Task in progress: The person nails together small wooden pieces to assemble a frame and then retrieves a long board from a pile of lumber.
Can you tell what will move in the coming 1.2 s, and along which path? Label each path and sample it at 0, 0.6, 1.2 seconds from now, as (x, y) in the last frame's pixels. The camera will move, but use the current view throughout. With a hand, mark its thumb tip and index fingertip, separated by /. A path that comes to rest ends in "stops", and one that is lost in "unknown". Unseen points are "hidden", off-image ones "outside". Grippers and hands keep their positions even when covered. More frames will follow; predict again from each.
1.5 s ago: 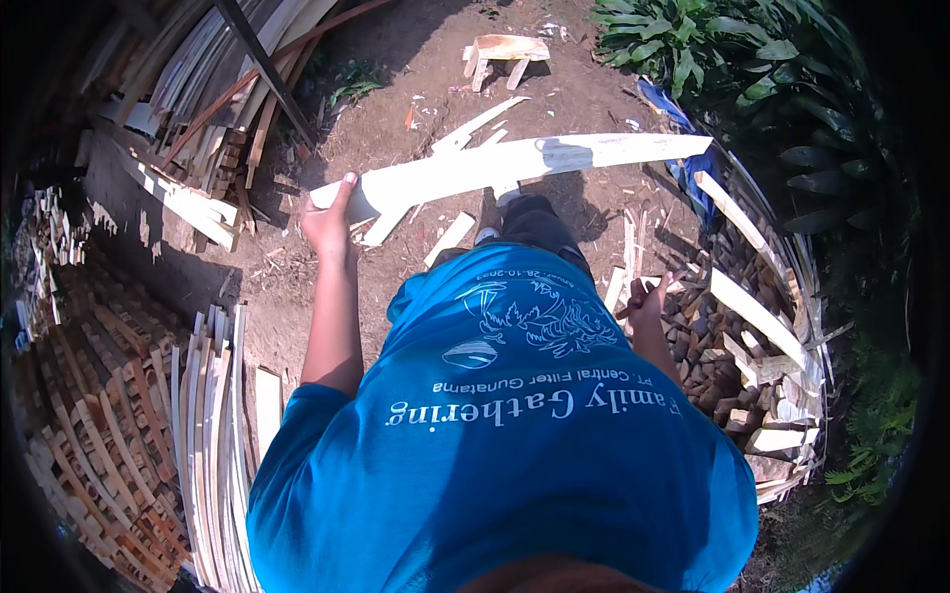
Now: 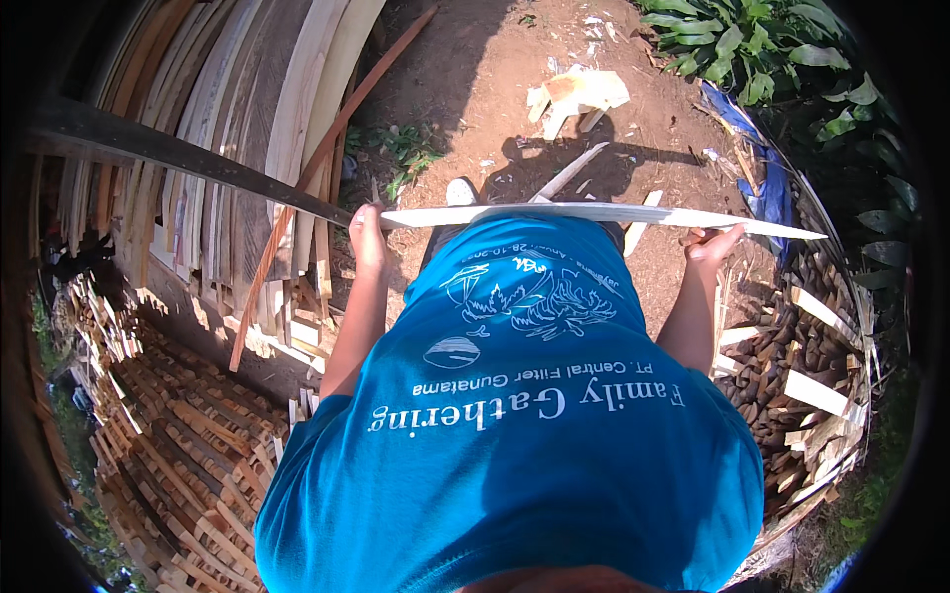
long pale wooden board: (582, 211) (484, 172) (533, 158)
left hand: (372, 203)/(379, 211) (304, 151)/(305, 163) (387, 85)/(393, 85)
right hand: (745, 229)/(711, 219) (680, 215)/(638, 207) (667, 250)/(649, 255)

